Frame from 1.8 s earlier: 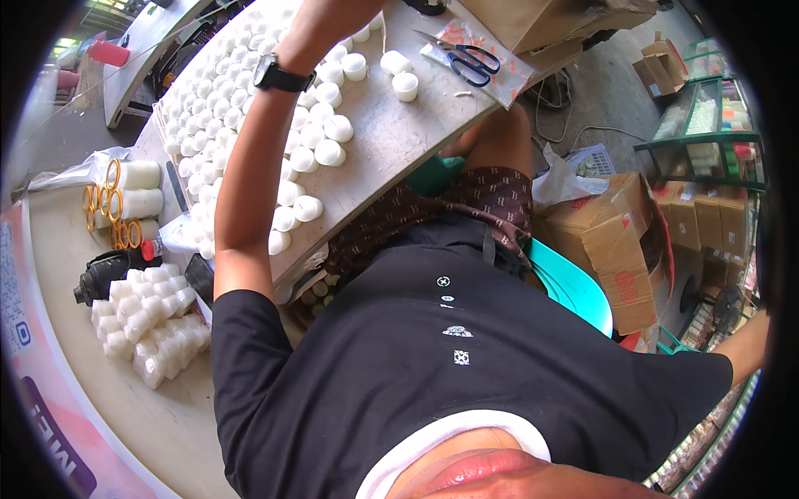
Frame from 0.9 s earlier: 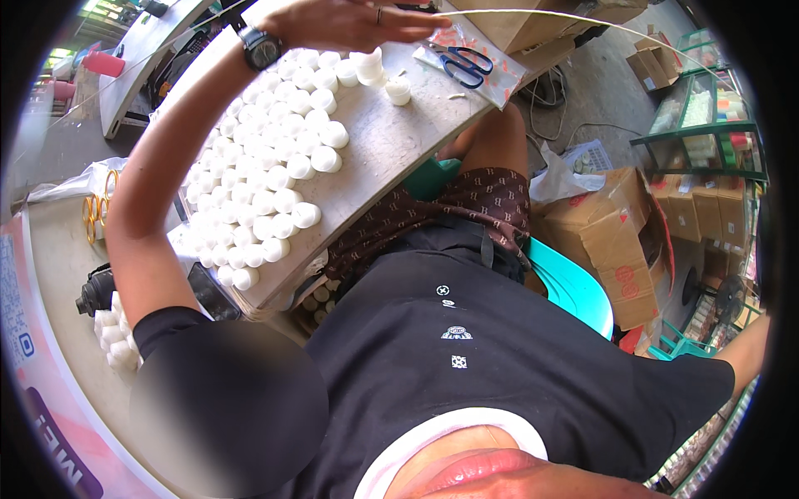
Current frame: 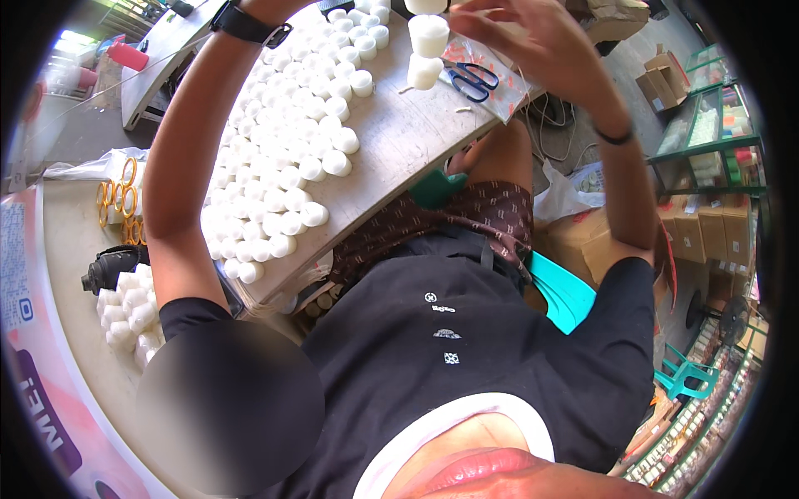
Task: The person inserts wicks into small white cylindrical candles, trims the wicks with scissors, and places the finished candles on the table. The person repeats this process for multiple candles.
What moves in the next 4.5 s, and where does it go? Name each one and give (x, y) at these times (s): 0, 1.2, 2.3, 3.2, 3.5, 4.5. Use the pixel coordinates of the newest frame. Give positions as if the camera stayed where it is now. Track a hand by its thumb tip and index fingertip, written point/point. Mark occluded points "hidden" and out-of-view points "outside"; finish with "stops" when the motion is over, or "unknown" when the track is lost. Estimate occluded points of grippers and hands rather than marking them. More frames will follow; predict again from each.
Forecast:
small white candle: (423, 72) (435, 108) (417, 78) (415, 56) (435, 72) (405, 81)
small white candle: (428, 35) (438, 66) (420, 43) (420, 37) (436, 49) (402, 55)
small white candle: (426, 4) (422, 2) (429, 0) (420, 14) (431, 18) (406, 23)
long white wick string: hidden (431, 32) hidden outside outside outside
right hand: (467, 28)/outside outside outside outside outside outside

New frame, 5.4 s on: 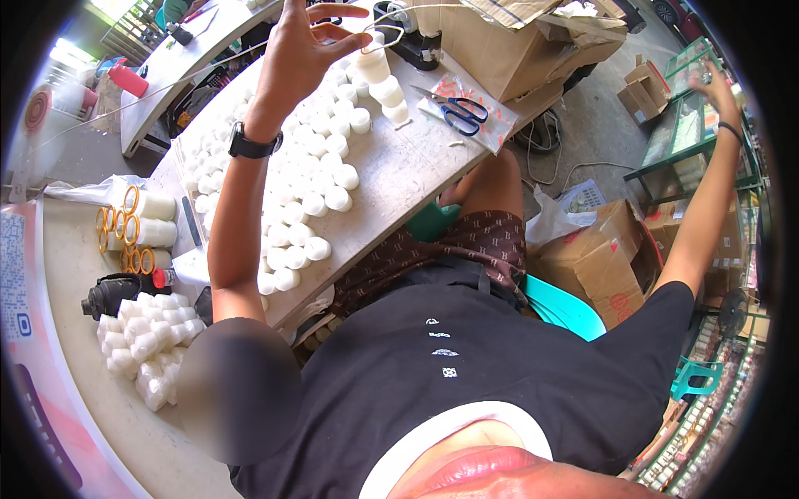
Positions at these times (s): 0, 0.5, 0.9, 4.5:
small white candle: (396, 111) (419, 131) (415, 135) (413, 152)
small white candle: (386, 91) (409, 105) (424, 116) (416, 137)
small white candle: (372, 62) (400, 72) (426, 87) (419, 111)
long white wick string: (443, 7) (415, 36) (542, 87) (550, 96)
left hand: (371, 34)/outside (400, 42)/outside (423, 55)/(434, 36) (425, 77)/(429, 75)

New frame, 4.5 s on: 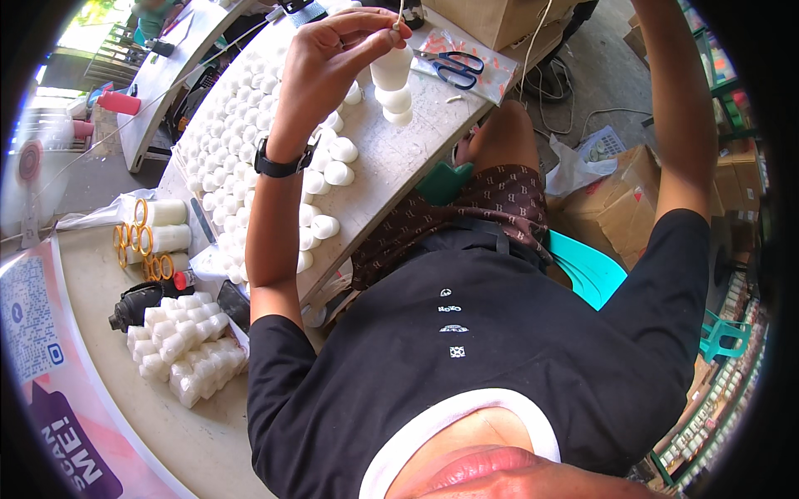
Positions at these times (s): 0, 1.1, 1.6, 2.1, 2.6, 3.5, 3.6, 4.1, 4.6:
small white candle: (398, 114) hidden (387, 55) stops
small white candle: (393, 97) hidden hidden (372, 75) stops
small white candle: (390, 69) (391, 60) (385, 92) (392, 95) stops
small white candle: hidden hidden hidden hidden (303, 216) (318, 194) (337, 174) (385, 139) (360, 156)
long white wick string: (537, 31) (528, 1) (551, 44) (493, 71) (424, 110) (436, 83) (429, 96) (423, 117) (405, 143)
left hand: (392, 33)/(399, 30) (402, 42)/(403, 39) (398, 90)/(405, 80) (290, 192)/(278, 191) (313, 221)/(290, 211) (291, 175)/(318, 164) (299, 157)/(335, 139) (392, 112)/(411, 99) (409, 150)/(385, 125)

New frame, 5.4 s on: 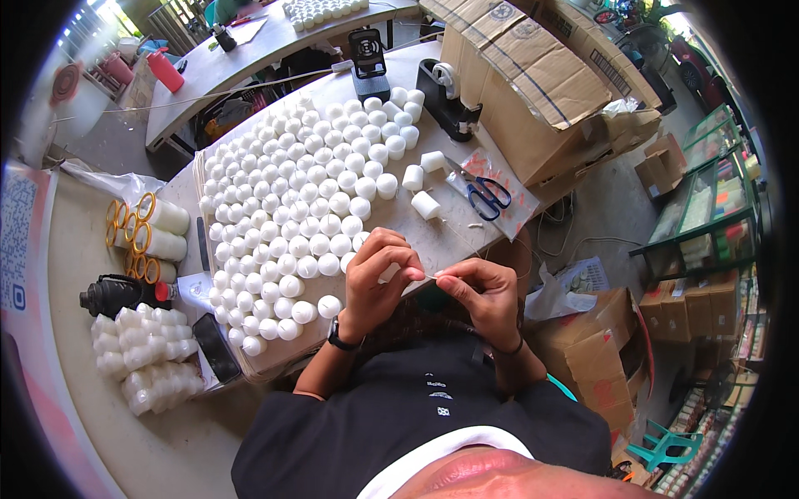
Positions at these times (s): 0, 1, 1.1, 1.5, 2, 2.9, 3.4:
small white candle: (391, 271) (389, 263) (392, 265) (392, 266) (401, 273) (399, 266) (436, 273)
long white wick string: (429, 277) (417, 280) (417, 280) (416, 285) (445, 292) (428, 267) (477, 257)
left hand: (429, 272)/(415, 265) (357, 237)/(360, 227) (362, 240)/(361, 228) (366, 243)/(351, 230) (381, 255)/(356, 234) (417, 270)/(341, 239) (466, 278)/(456, 241)
right hand: (442, 278)/(440, 273) (429, 288)/(435, 289) (426, 290)/(434, 290) (422, 294)/(429, 292) (418, 291)/(425, 283) (427, 281)/(438, 261) (567, 211)/(551, 209)

